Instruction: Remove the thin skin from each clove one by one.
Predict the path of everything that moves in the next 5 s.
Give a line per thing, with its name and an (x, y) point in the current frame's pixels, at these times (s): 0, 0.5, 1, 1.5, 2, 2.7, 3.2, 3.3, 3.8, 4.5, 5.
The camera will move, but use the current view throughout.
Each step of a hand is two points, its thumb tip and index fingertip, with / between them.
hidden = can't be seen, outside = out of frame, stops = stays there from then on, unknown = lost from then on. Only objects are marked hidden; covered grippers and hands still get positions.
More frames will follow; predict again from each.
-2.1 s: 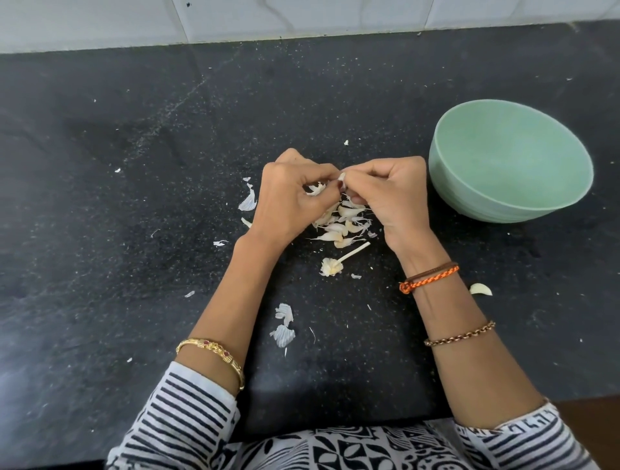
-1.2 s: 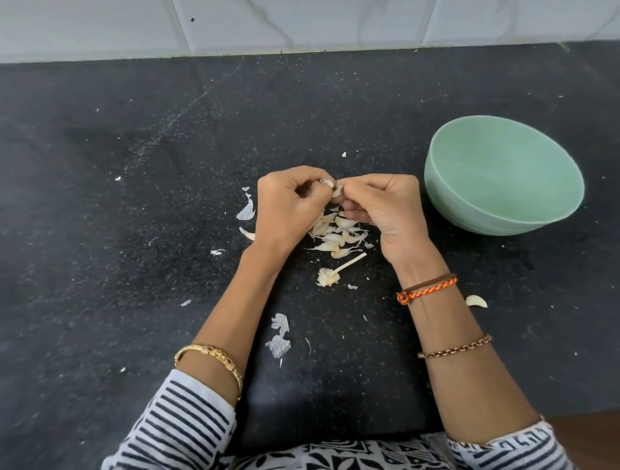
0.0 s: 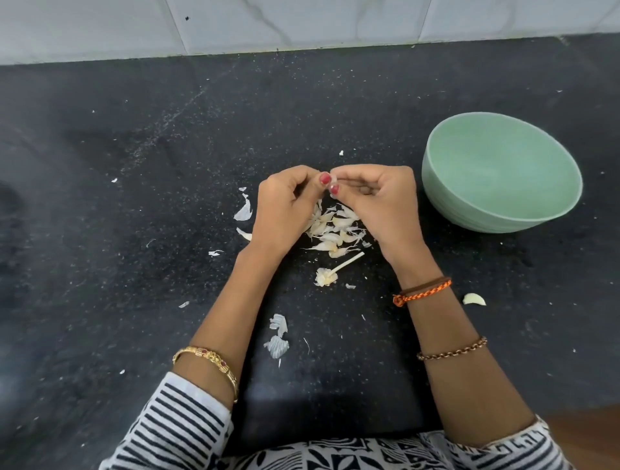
garlic clove: (331, 180) (332, 186) (332, 183) (332, 168) (318, 178) (324, 174) (319, 166) (324, 169) (332, 169) stops
left hand: (328, 171)/(329, 186) (324, 171)/(314, 198) (322, 158)/(321, 196) (321, 159)/(327, 167) (308, 158)/(312, 183) (313, 156)/(309, 184) (306, 152)/(308, 181) (311, 154)/(313, 185) (326, 166)/(328, 150) (324, 166)/(323, 172) (322, 167)/(317, 174)
right hand: (328, 185)/(330, 170) (334, 191)/(326, 178) (344, 188)/(333, 185) (330, 170)/(327, 163) (325, 176)/(318, 166) (342, 169)/(329, 177) (322, 179)/(317, 160) (325, 172)/(317, 155) (333, 171)/(322, 161) (330, 177)/(322, 173) (332, 173)/(328, 168)

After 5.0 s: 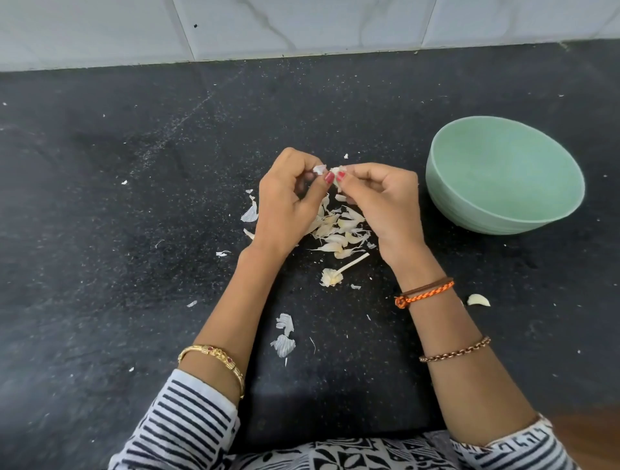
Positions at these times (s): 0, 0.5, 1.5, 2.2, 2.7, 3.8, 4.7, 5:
garlic clove: (337, 173) (339, 177) (345, 168) (339, 191) (335, 191) (329, 180) (338, 188) (338, 188)
left hand: (328, 170)/(322, 176) (331, 162)/(332, 167) (323, 165)/(319, 182) (331, 189)/(340, 186) (324, 187)/(336, 188) (320, 177)/(324, 181) (326, 182)/(334, 188) (326, 186)/(332, 194)
right hand: (337, 176)/(334, 171) (333, 182)/(329, 176) (345, 175)/(340, 162) (342, 181)/(333, 177) (340, 189)/(330, 183) (343, 183)/(339, 165) (348, 182)/(333, 173) (345, 185)/(332, 174)

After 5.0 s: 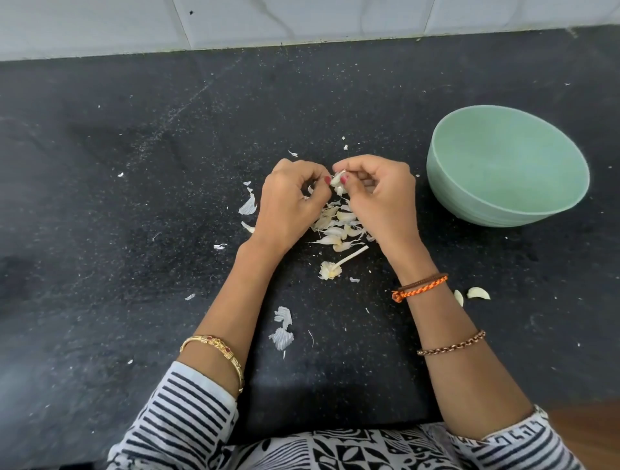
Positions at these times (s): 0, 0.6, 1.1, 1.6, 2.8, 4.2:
garlic clove: (337, 180) (346, 178) (346, 172) (342, 179) (319, 155) (334, 172)
left hand: (325, 178)/(331, 186) (314, 154)/(303, 192) (345, 176)/(342, 160) (337, 168)/(341, 159) (307, 148)/(317, 170) (325, 169)/(334, 165)
right hand: (344, 177)/(331, 165) (343, 168)/(347, 159) (350, 160)/(349, 160) (344, 159)/(338, 171) (335, 161)/(326, 154) (337, 165)/(331, 166)

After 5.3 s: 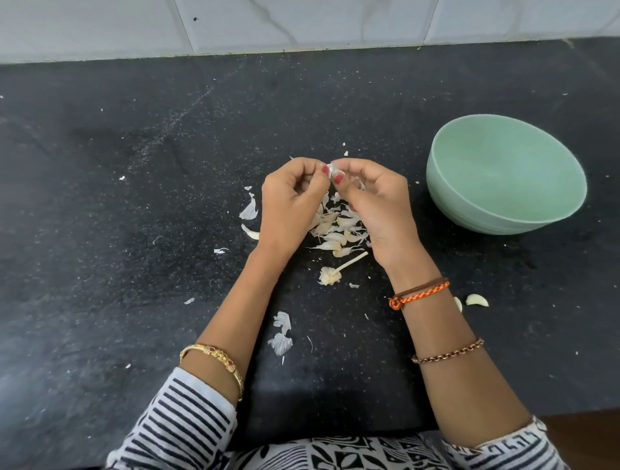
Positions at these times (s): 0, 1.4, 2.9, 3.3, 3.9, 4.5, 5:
garlic clove: (331, 172) (419, 266) (441, 287) stops
small garlic clove: hidden hidden (322, 156) (326, 161) (331, 167) (319, 167) (319, 171)
left hand: (325, 167)/(331, 178) (335, 200)/(355, 183) (308, 158)/(310, 147) (319, 157)/(325, 151) (321, 151)/(324, 179) (309, 151)/(297, 183) (311, 151)/(300, 186)
right hand: (331, 176)/(327, 164) (422, 266)/(418, 256) (335, 155)/(334, 140) (330, 162)/(336, 150) (340, 170)/(335, 159) (328, 166)/(318, 162) (328, 166)/(318, 163)

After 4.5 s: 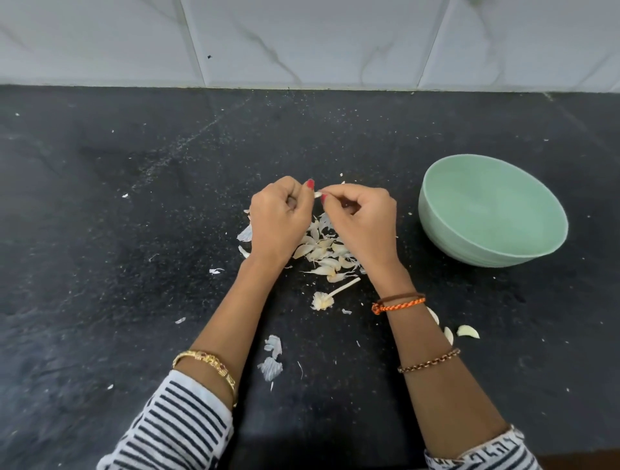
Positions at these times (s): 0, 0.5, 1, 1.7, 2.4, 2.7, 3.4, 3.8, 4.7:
small garlic clove: (317, 195) (317, 198) (322, 198) (330, 198) (331, 197) (330, 198) (330, 199) (313, 190) (323, 196)
left hand: (308, 179)/(295, 208) (310, 179)/(298, 211) (314, 179)/(313, 210) (324, 180)/(313, 213) (321, 181)/(326, 207) (321, 179)/(313, 220) (327, 180)/(317, 219) (304, 171)/(299, 211) (320, 172)/(311, 211)
right hand: (326, 194)/(316, 189) (326, 194)/(316, 191) (335, 193)/(319, 198) (334, 191)/(329, 187) (335, 192)/(328, 192) (339, 198)/(329, 193) (335, 201)/(326, 197) (330, 192)/(323, 187) (335, 189)/(328, 197)

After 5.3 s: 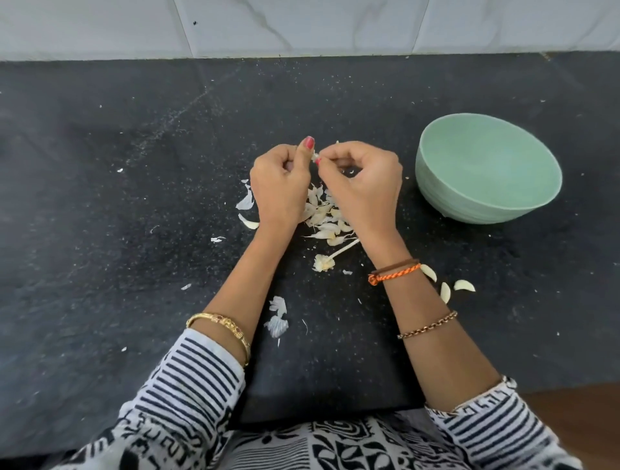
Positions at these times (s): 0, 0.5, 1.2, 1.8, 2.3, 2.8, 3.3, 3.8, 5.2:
small garlic clove: (315, 157) (327, 156) (329, 148) (345, 180) (427, 271) (432, 281) hidden hidden hidden
garlic clove with pointed tip: (325, 235) (325, 235) (325, 235) (325, 235) (325, 235) (325, 235) (325, 235) (325, 233) (338, 163)
left hand: (308, 134)/(307, 170) (318, 136)/(314, 176) (285, 143)/(281, 171) (309, 169)/(318, 173) (330, 193)/(343, 187) (328, 194)/(337, 190) (313, 185)/(322, 182) (295, 183)/(314, 166) (339, 162)/(338, 165)
right hand: (322, 156)/(316, 154) (335, 153)/(340, 125) (334, 142)/(325, 157) (352, 179)/(346, 175) (417, 246)/(427, 257) (458, 281)/(451, 280) (371, 204)/(355, 193) (321, 228)/(314, 221) (343, 150)/(341, 157)

